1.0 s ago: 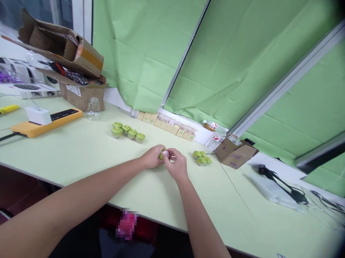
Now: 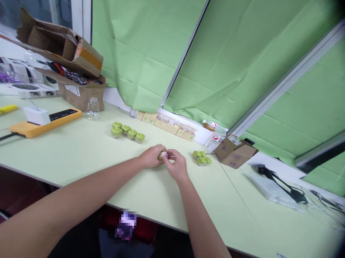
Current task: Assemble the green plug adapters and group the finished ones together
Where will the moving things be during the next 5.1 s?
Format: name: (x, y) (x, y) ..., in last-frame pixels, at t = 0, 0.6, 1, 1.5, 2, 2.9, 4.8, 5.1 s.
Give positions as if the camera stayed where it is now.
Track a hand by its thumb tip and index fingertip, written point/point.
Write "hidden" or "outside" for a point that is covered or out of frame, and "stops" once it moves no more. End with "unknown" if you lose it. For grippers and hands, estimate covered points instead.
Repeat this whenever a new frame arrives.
green plug adapter: (162, 156) (163, 153) (164, 153) (163, 152) (163, 153) (178, 151) (165, 155) (165, 154)
left hand: (164, 159)/(166, 155) (168, 159)/(167, 154) (169, 159)/(168, 155) (172, 158)/(169, 153) (169, 160)/(169, 153) (162, 155)/(164, 149) (166, 162)/(168, 154) (168, 159)/(167, 155)
right hand: (164, 156)/(165, 152) (165, 154)/(167, 151) (166, 152)/(168, 151) (170, 151)/(171, 149) (165, 154)/(169, 149) (179, 150)/(182, 150) unknown

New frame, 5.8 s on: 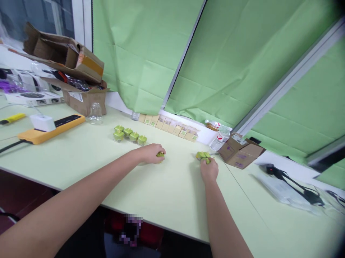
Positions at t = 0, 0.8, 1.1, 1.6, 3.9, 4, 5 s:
green plug adapter: (161, 154) (128, 135) (124, 139) stops
green plug adapter: (205, 161) (203, 160) (198, 163) (177, 154) (175, 160) stops
left hand: (163, 160)/(165, 156) (132, 137)/(129, 137) (165, 150)/(165, 146) (177, 165)/(177, 148) (179, 170)/(179, 158) (179, 169)/(179, 157) (171, 164)/(177, 158)
right hand: (205, 160)/(208, 157) (206, 160)/(208, 160) (201, 158)/(200, 160) (181, 150)/(181, 152) unknown

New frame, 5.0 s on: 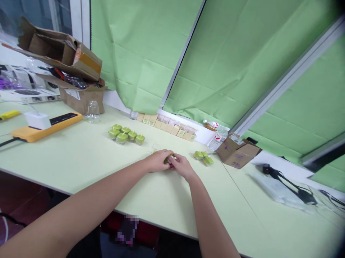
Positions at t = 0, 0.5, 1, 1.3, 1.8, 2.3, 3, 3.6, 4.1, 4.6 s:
green plug adapter: (171, 158) (171, 158) (169, 154) (168, 154) (168, 153) (168, 149) (174, 151) (176, 152) stops
small white insert: (172, 161) (173, 160) (180, 158) (178, 160) (176, 163) stops
left hand: (169, 164)/(175, 158) (169, 164)/(178, 157) (169, 159)/(173, 151) (167, 155)/(172, 152) (167, 153)/(172, 150) (169, 150)/(173, 145) (169, 149)/(176, 147) (175, 148)/(176, 146) (178, 148)/(179, 152) (179, 150)/(179, 152)
right hand: (169, 157)/(167, 158) (172, 158)/(169, 159) (181, 155)/(179, 159) (176, 161)/(178, 160) (171, 159)/(175, 163) (173, 158)/(176, 156) (174, 153)/(173, 152) (177, 151)/(176, 151) (176, 150)/(175, 153) (176, 151)/(176, 154)

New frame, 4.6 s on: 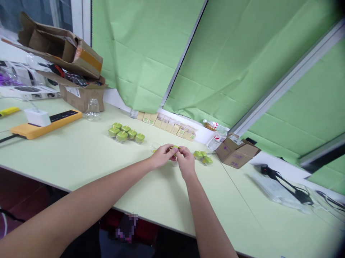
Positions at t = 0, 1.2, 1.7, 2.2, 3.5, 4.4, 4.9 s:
left hand: (179, 149)/(178, 151) (173, 142)/(172, 145) (173, 143)/(173, 146) (173, 145)/(174, 147) (168, 153)/(170, 153) (169, 150)/(168, 150) (168, 149)/(167, 150)

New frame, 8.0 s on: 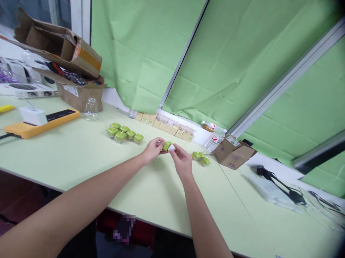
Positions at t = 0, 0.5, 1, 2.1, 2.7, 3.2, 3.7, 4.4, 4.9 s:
green plug adapter: (167, 146) (167, 147) (169, 147) (171, 147) (158, 138) (156, 146) (156, 146) (141, 143) (129, 140)
left hand: (168, 142)/(166, 144) (168, 147)/(167, 145) (170, 142)/(170, 143) (172, 144)/(169, 146) (156, 136)/(158, 135) (155, 146)/(157, 147) (157, 142)/(157, 145) (184, 161)/(186, 155) (187, 161)/(184, 162)
right hand: (171, 151)/(174, 145) (169, 153)/(173, 145) (171, 152)/(174, 145) (172, 149)/(174, 144) (174, 149)/(175, 147) (173, 149)/(174, 148) (169, 152)/(169, 151) unknown

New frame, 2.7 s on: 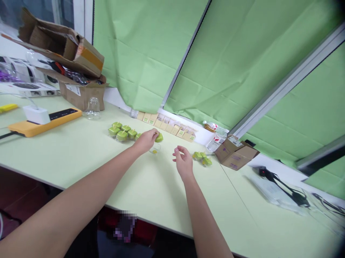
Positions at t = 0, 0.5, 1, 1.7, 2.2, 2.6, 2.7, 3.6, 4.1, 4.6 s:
green plug adapter: (159, 138) (158, 146) (158, 146) (142, 142) (130, 140) stops
green plug adapter: (206, 162) (206, 162) (206, 162) (206, 162) (206, 162) (206, 162) (206, 162) (174, 160) (171, 153) (172, 151)
left hand: (158, 135)/(160, 135) (156, 145)/(158, 146) (158, 141)/(158, 144) (186, 161)/(187, 155) (189, 161)/(185, 162) (183, 154)/(182, 157) (179, 150)/(179, 153) (174, 166)/(175, 150) (167, 159)/(169, 146) (167, 155)/(176, 149)
right hand: (176, 148)/(176, 147) (175, 149)/(175, 148) (170, 152)/(170, 151) unknown

